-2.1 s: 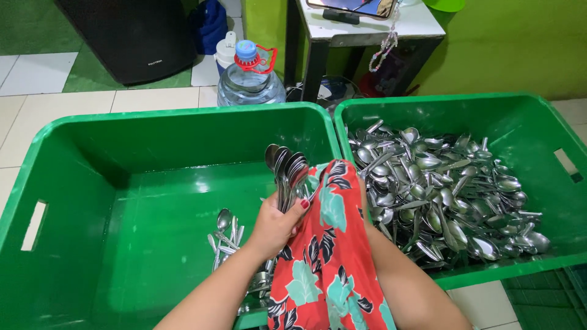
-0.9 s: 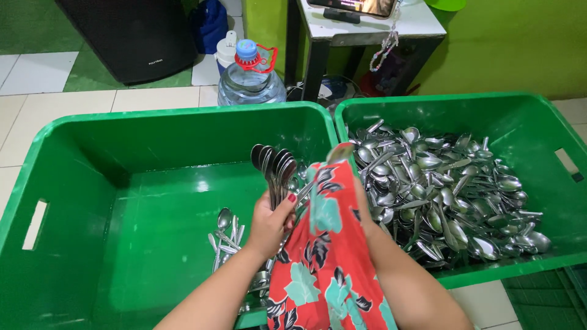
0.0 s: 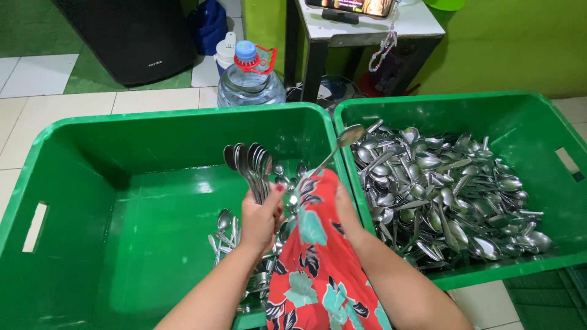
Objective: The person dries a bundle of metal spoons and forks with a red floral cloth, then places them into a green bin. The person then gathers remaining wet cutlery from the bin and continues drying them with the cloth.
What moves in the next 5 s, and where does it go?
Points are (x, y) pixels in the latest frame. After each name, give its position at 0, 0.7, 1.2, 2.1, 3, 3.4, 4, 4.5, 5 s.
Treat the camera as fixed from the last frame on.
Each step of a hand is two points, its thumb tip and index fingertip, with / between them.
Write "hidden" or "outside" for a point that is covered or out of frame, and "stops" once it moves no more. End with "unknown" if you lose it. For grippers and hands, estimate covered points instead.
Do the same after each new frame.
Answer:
red floral cloth: (321, 261) (325, 249) (345, 240) (329, 247) (333, 246) (336, 247) (333, 246) (326, 254) (335, 247)
bundle of metal spoons: (254, 176) (271, 177) (270, 177) (285, 178) (289, 181) (286, 179) (284, 184) (283, 183) (272, 178)
metal spoon: hidden hidden hidden hidden (315, 193) (317, 190) (311, 191) (314, 176) (330, 171)
left hand: (283, 184)/(277, 192) (281, 195)/(291, 192) (281, 194)/(292, 192) (299, 198)/(303, 202) (308, 200)/(302, 214) (307, 202)/(300, 213) (302, 200)/(297, 209) (303, 197)/(299, 208) (296, 195)/(291, 207)
right hand: (325, 186)/(316, 186) (321, 180)/(325, 157) (366, 173)/(345, 168) (318, 184)/(325, 145) (329, 168)/(330, 157) (335, 170)/(337, 169) (345, 169)/(334, 172) (333, 175)/(316, 180) (347, 165)/(338, 171)

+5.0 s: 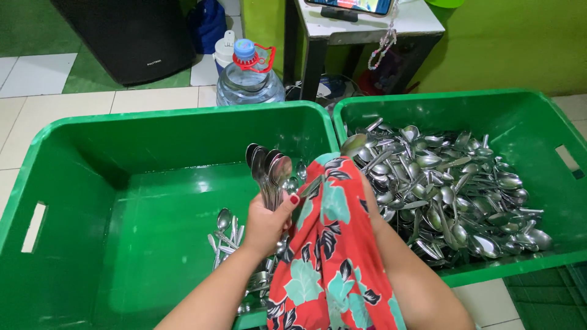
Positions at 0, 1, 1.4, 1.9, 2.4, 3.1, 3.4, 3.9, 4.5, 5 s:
red floral cloth: (334, 248) (336, 245) (325, 251) (335, 249) (329, 249) (329, 252) (322, 257) (331, 248) (321, 257) (336, 247)
bundle of metal spoons: (270, 179) (270, 176) (280, 181) (290, 184) (286, 182) (276, 183) (275, 182) (270, 180) (268, 178) (274, 175)
metal spoon: hidden hidden (304, 181) (316, 193) (311, 194) (312, 185) (312, 177) (328, 175) (326, 167) hidden
left hand: (294, 196)/(289, 208) (284, 189)/(288, 190) (298, 196)/(295, 201) (311, 204)/(302, 215) (305, 201)/(297, 213) (301, 200)/(294, 211) (298, 201)/(293, 208) (297, 197)/(291, 205) (296, 195)/(286, 200) (285, 193)/(292, 185)
right hand: (345, 165)/(336, 172) (347, 162)/(332, 171) (312, 184)/(321, 156) (346, 163)/(340, 173) (323, 176)/(334, 155) (330, 173)/(328, 177) (314, 192)/(311, 196) (343, 174)/(341, 173) (315, 180)/(314, 180) (350, 162)/(340, 171)

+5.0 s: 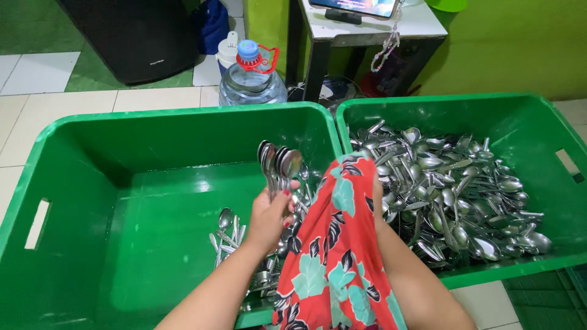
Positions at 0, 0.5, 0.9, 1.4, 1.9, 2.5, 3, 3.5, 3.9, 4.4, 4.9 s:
red floral cloth: (339, 248) (327, 253) (330, 252) (335, 249) (328, 251) (333, 249) (324, 256) (324, 256) (332, 248) (324, 256) (328, 251)
bundle of metal spoons: (278, 175) (289, 181) (291, 182) (288, 180) (280, 182) (280, 179) (273, 178) (272, 176) (287, 178) stops
metal spoon: hidden hidden (315, 195) (318, 192) (314, 188) (324, 180) (329, 175) (332, 161) (429, 178) hidden hidden
metal spoon: hidden hidden hidden hidden hidden hidden hidden hidden (304, 182) (307, 189) (311, 196)
left hand: (289, 193)/(296, 186) (309, 201)/(308, 204) (310, 202)/(304, 212) (306, 198)/(300, 212) (302, 199)/(299, 208) (296, 196)/(295, 204) (303, 194)/(293, 200) (281, 190)/(287, 193) (301, 193)/(306, 197) (307, 202)/(305, 207) (309, 201)/(303, 210)
right hand: (354, 163)/(344, 172) (314, 186)/(323, 168) (327, 184)/(330, 174) (337, 170)/(340, 165) (332, 175)/(328, 178) (331, 177)/(328, 179) (330, 172)/(316, 178) (308, 196)/(314, 173) (317, 169)/(312, 162) (308, 189)/(316, 177) (321, 183)/(320, 173)

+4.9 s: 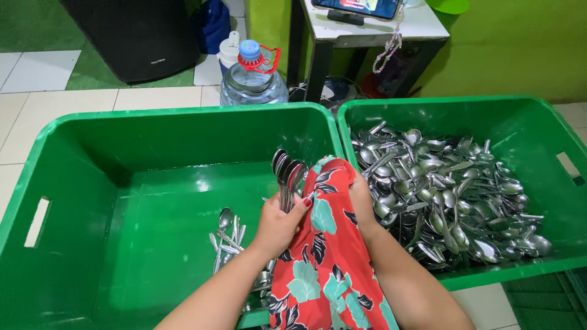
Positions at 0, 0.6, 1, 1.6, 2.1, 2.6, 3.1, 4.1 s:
bundle of metal spoons: (288, 182) (280, 180) (278, 181) (271, 177) (269, 176) (285, 177) (289, 183) (284, 182)
metal spoon: (310, 196) (312, 188) (311, 180) (329, 177) (332, 169) hidden hidden hidden
left hand: (308, 201)/(303, 210) (303, 199)/(297, 208) (298, 199)/(295, 204) (302, 195)/(292, 200) (298, 194)/(289, 198) (293, 192)/(302, 187) (308, 204)/(306, 208) (305, 200)/(298, 214)
right hand: (321, 183)/(320, 173) (332, 181)/(331, 173) (312, 189)/(311, 188) (340, 167)/(329, 172) (313, 195)/(315, 178) (347, 178)/(335, 168) (315, 190)/(325, 173) (346, 176)/(342, 174)

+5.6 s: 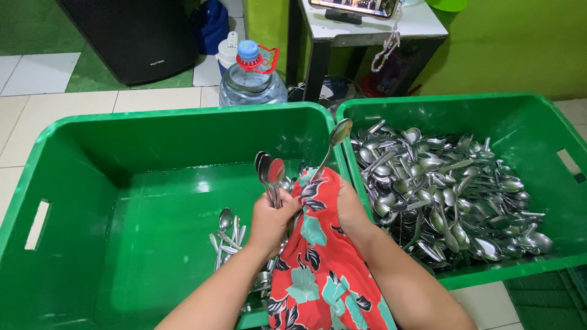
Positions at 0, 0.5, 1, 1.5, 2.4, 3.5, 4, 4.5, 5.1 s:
red floral cloth: (323, 257) (334, 250) (322, 255) (329, 251) (332, 250) (330, 250) (325, 254) (333, 247) (334, 249)
bundle of metal spoons: (271, 182) (282, 180) (289, 186) (289, 186) (289, 186) (274, 182) (274, 180) (288, 180) (290, 185)
metal spoon: hidden hidden hidden (313, 193) (314, 192) (325, 177) (329, 165) hidden hidden
metal spoon: hidden hidden hidden hidden hidden hidden hidden (307, 182) (317, 190)
left hand: (301, 199)/(293, 206) (289, 196)/(300, 197) (304, 204)/(302, 215) (303, 203)/(301, 212) (302, 202)/(299, 212) (303, 197)/(294, 207) (288, 198)/(292, 198) (297, 196)/(298, 201) (308, 201)/(304, 208)
right hand: (308, 193)/(307, 177) (340, 184)/(344, 175) (304, 192)/(313, 174) (323, 182)/(324, 166) (345, 168)/(333, 175) (344, 164)/(331, 173) (328, 178)/(315, 177) (345, 161)/(328, 166) (355, 170)/(342, 181)

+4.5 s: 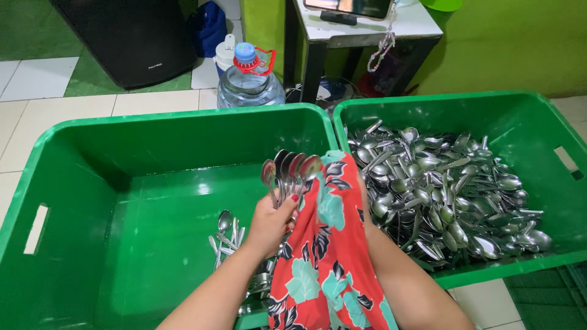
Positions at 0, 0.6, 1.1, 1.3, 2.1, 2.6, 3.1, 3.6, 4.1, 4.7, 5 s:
red floral cloth: (330, 248) (332, 249) (326, 251) (322, 257) (323, 257) (327, 251) (321, 253) (330, 252) (324, 252) (324, 252) (320, 257)
bundle of metal spoons: (284, 182) (286, 186) (282, 187) (277, 187) (269, 184) (266, 181) (283, 186) (283, 187) (281, 187) (274, 186) (276, 187)
metal spoon: (304, 182) (314, 191) (307, 194) (309, 181) (326, 169) (356, 140) hidden hidden hidden hidden hidden
metal spoon: hidden hidden hidden hidden hidden hidden hidden (311, 193) (310, 191) (308, 188) (305, 182)
left hand: (294, 197)/(295, 202) (305, 202)/(301, 209) (300, 202)/(298, 205) (296, 202)/(294, 202) (299, 197)/(291, 202) (275, 192)/(286, 190) (300, 202)/(301, 202) (305, 203)/(300, 212) (300, 200)/(297, 209) (295, 200)/(291, 208) (295, 203)/(294, 209)
right hand: (341, 162)/(324, 167) (351, 170)/(338, 182) (330, 177)/(325, 181) (317, 176)/(309, 187) (311, 175)/(304, 180) (330, 183)/(312, 184) (308, 194)/(322, 165) (334, 173)/(344, 188) (321, 176)/(329, 162) (318, 181)/(320, 175) (311, 192)/(311, 193)

